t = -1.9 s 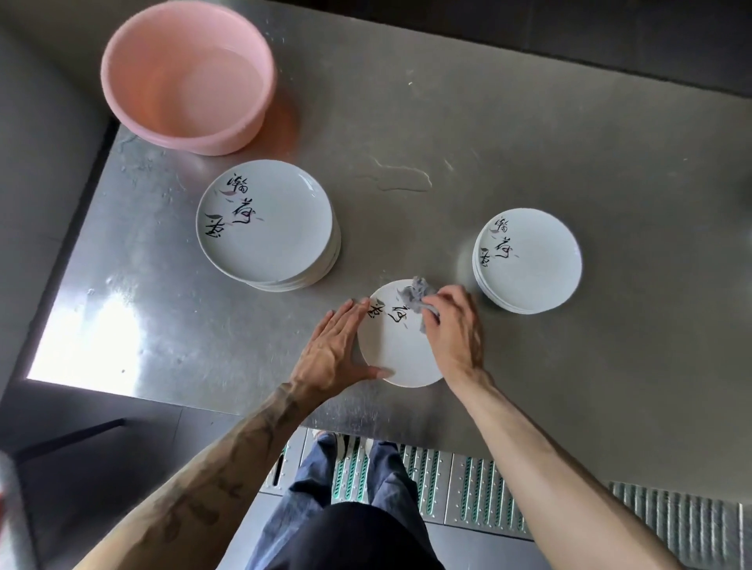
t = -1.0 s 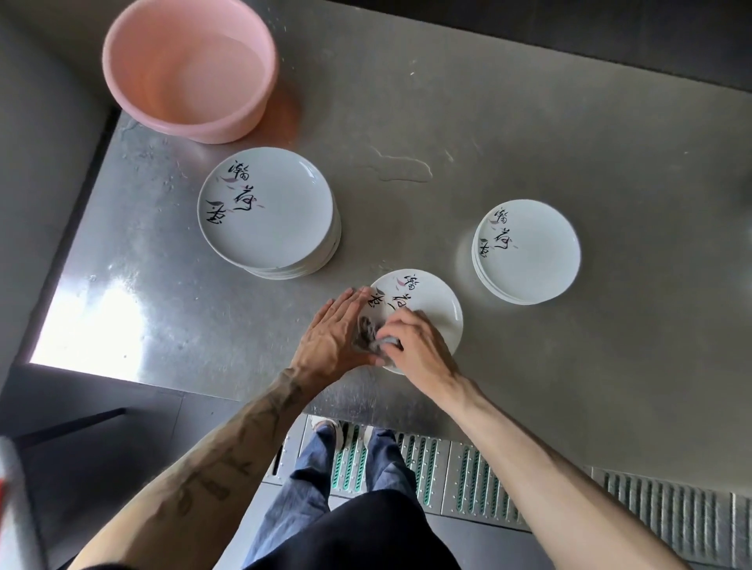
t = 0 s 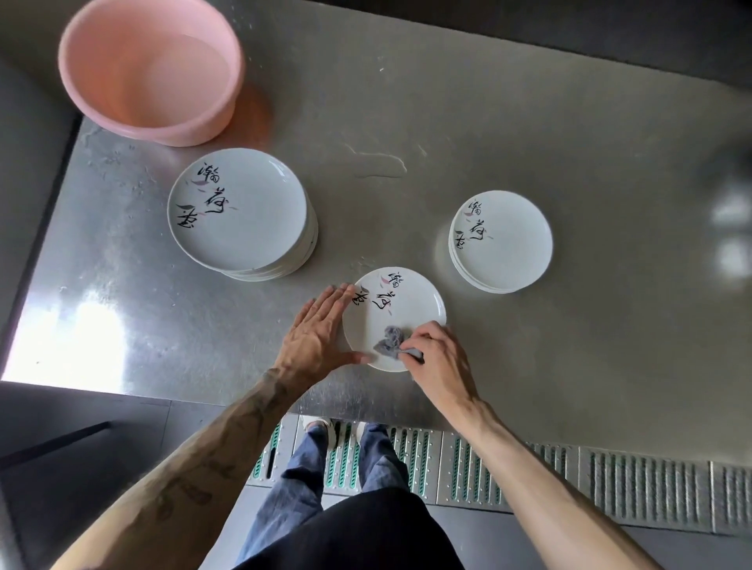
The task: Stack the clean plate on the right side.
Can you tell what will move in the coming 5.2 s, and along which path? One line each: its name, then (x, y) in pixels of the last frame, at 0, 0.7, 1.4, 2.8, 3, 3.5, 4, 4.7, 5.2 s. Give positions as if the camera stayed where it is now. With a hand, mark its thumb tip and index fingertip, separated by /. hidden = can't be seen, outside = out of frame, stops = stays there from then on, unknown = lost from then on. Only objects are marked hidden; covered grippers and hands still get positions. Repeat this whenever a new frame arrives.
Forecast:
white plate with black calligraphy: (395, 319) (394, 318) (395, 318) (400, 318) (402, 316) (425, 282) (432, 286) (422, 290) (432, 280)
gray cleaning cloth: (394, 343) (393, 283) (395, 287) (424, 329) (427, 328) (475, 287) (386, 249) (464, 205) (429, 217)
left hand: (372, 358)/(349, 283) (371, 358)/(349, 284) (374, 358)/(350, 285) (380, 372)/(387, 306) (381, 360)/(394, 310) (401, 302)/(399, 304) (404, 287)/(404, 298) (379, 290)/(388, 281) (391, 277)/(403, 266)
right hand: (404, 357)/(405, 349) (409, 294)/(406, 292) (406, 306)/(403, 300) (429, 351)/(429, 340) (434, 350)/(432, 337) (470, 300)/(480, 289) (400, 269)/(395, 254) (476, 236)/(476, 216) (437, 260)/(434, 240)

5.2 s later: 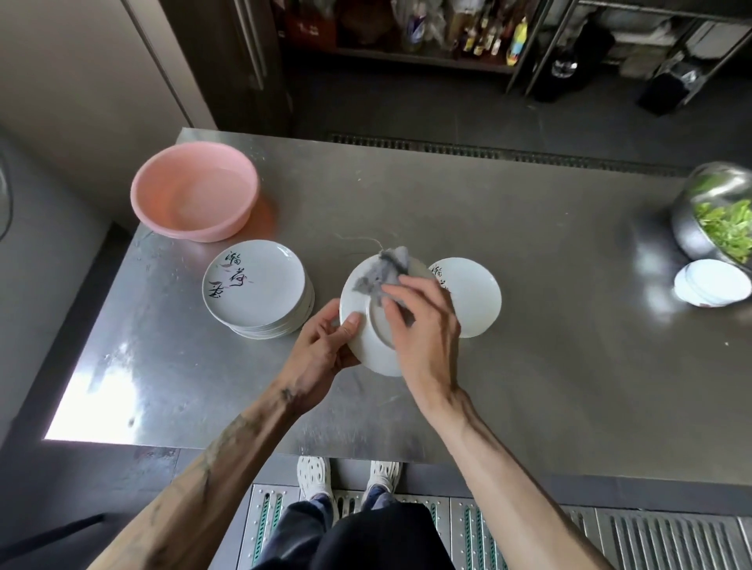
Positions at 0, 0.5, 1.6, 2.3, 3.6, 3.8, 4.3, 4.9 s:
white plate with black calligraphy: (391, 314) (384, 308) (375, 286) (371, 273) (390, 317) (386, 306) (390, 297) (407, 290)
gray cleaning cloth: (383, 271) (366, 283) (369, 281) (373, 294) (347, 261) (411, 246) (387, 258) (447, 287)
left hand: (362, 313)/(372, 307) (352, 310)/(364, 304) (346, 295)/(357, 284) (342, 288)/(345, 296) (357, 312)/(369, 309) (349, 309)/(362, 302) (357, 298)/(368, 293) (380, 299)/(387, 303)
right hand: (392, 299)/(388, 286) (380, 303)/(375, 292) (377, 304)/(371, 296) (373, 322)/(369, 313) (370, 271)/(359, 267) (423, 263)/(414, 254) (396, 285)/(390, 276) (450, 286)/(447, 281)

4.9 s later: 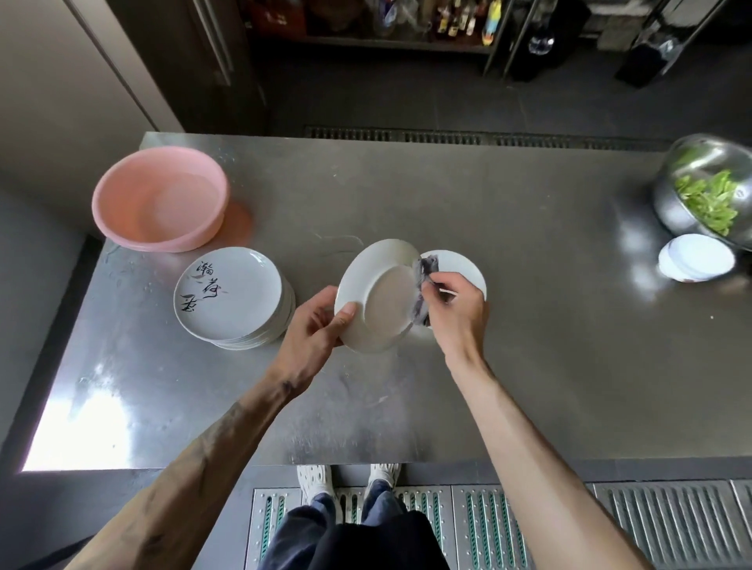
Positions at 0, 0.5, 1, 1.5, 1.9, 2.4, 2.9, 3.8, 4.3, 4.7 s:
white plate with black calligraphy: (380, 295) (419, 296) (439, 281) (443, 282) (447, 285) stops
white plate with black calligraphy: (228, 294) (228, 294) (228, 294) (228, 294) (228, 294) (228, 294) (228, 294) (230, 300) (351, 355) (364, 370)
gray cleaning cloth: (425, 286) (464, 288) (490, 271) (486, 275) (495, 288) (491, 311) (421, 304) (390, 327) (393, 325) (367, 352)
left hand: (355, 305)/(363, 308) (402, 309)/(410, 298) (424, 315)/(403, 270) (437, 323)/(400, 265) (443, 327)/(403, 272) (433, 323)/(399, 272) (223, 302)/(209, 281) (177, 323)/(185, 301) (304, 355)/(313, 332) (339, 383)/(330, 347)
right hand: (428, 284)/(424, 279) (461, 282)/(466, 276) (484, 293)/(494, 278) (481, 297)/(489, 278) (493, 303)/(499, 288) (491, 317)/(496, 306) (422, 310)/(426, 299) (396, 332)/(393, 321) (400, 336)/(395, 320) (370, 370)/(368, 356)

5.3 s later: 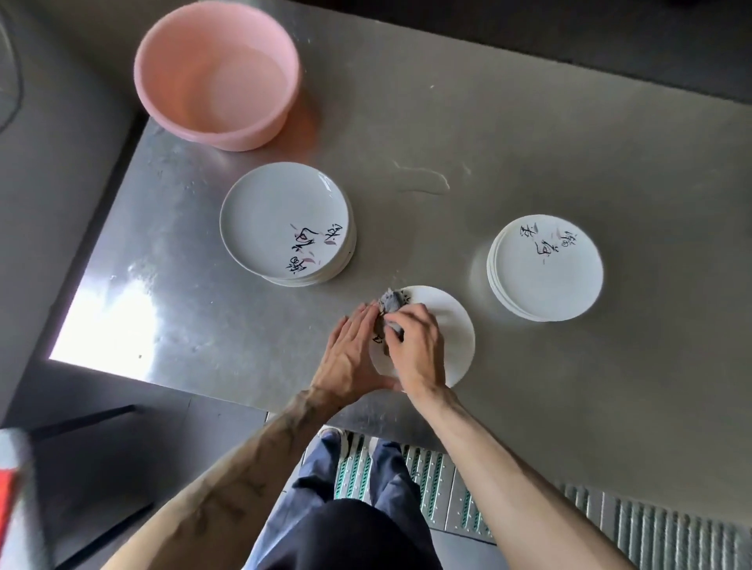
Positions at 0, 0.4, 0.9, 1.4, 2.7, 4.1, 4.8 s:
gray cleaning cloth: (391, 307) (388, 312) (426, 293) (386, 326) (399, 354) (398, 331) (434, 343)
right hand: (388, 329)/(386, 322) (390, 331)/(386, 325) (438, 311)/(434, 310) (389, 348)/(383, 340) (405, 369)/(400, 365) (408, 351)/(407, 352) (452, 361)/(442, 360)

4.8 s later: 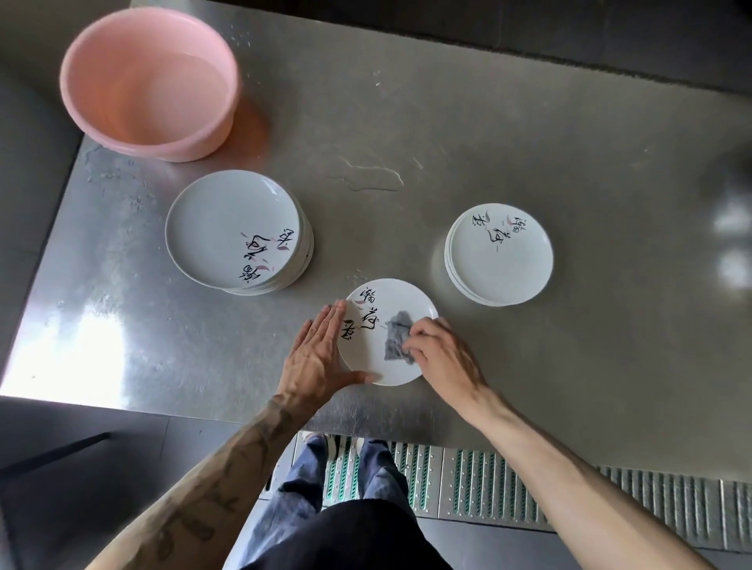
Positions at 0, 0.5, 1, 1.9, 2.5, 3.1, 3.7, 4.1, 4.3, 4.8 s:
white plate with black calligraphy: (388, 331) (389, 331) (390, 331) (389, 330) (392, 330) (418, 305) (417, 296) (411, 278) (408, 280) (403, 273)
gray cleaning cloth: (398, 337) (395, 354) (365, 348) (418, 321) (427, 353) (460, 308) (469, 217) (473, 187) (430, 185) (397, 194)
left hand: (380, 380)/(339, 300) (382, 381)/(338, 301) (380, 379)/(338, 303) (382, 383)/(338, 304) (385, 390)/(377, 317) (392, 327)/(383, 323) (378, 289)/(399, 285) (358, 270)/(387, 262) (358, 271)/(385, 269) (351, 262)/(382, 255)
right hand: (417, 353)/(408, 353) (402, 371)/(398, 365) (374, 368)/(369, 362) (432, 342)/(425, 336) (435, 371)/(433, 357) (465, 318)/(469, 307) (483, 255)/(473, 235) (492, 223)/(480, 198) (452, 227)/(436, 203) (408, 248)/(394, 221)

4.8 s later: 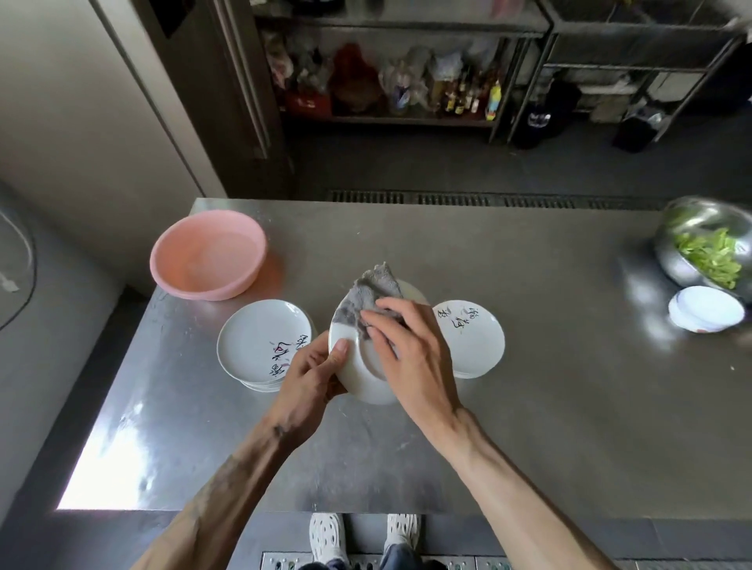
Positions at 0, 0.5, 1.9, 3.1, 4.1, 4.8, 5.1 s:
white plate with black calligraphy: (380, 342) (378, 343) (368, 332) (363, 327) (375, 337) (391, 341) (414, 327)
gray cleaning cloth: (368, 297) (384, 295) (364, 337) (408, 309) (424, 320) (420, 319) (443, 330)
left hand: (348, 337)/(366, 334) (344, 340)/(364, 332) (339, 338)/(355, 331) (327, 332)/(346, 325) (340, 342)/(357, 338) (364, 347)/(380, 344) (394, 347)/(379, 365)
right hand: (378, 324)/(368, 311) (401, 315)/(392, 302) (361, 360)/(357, 339) (413, 332)/(413, 315) (425, 335)/(422, 325) (423, 335)/(421, 317) (449, 309)/(449, 309)

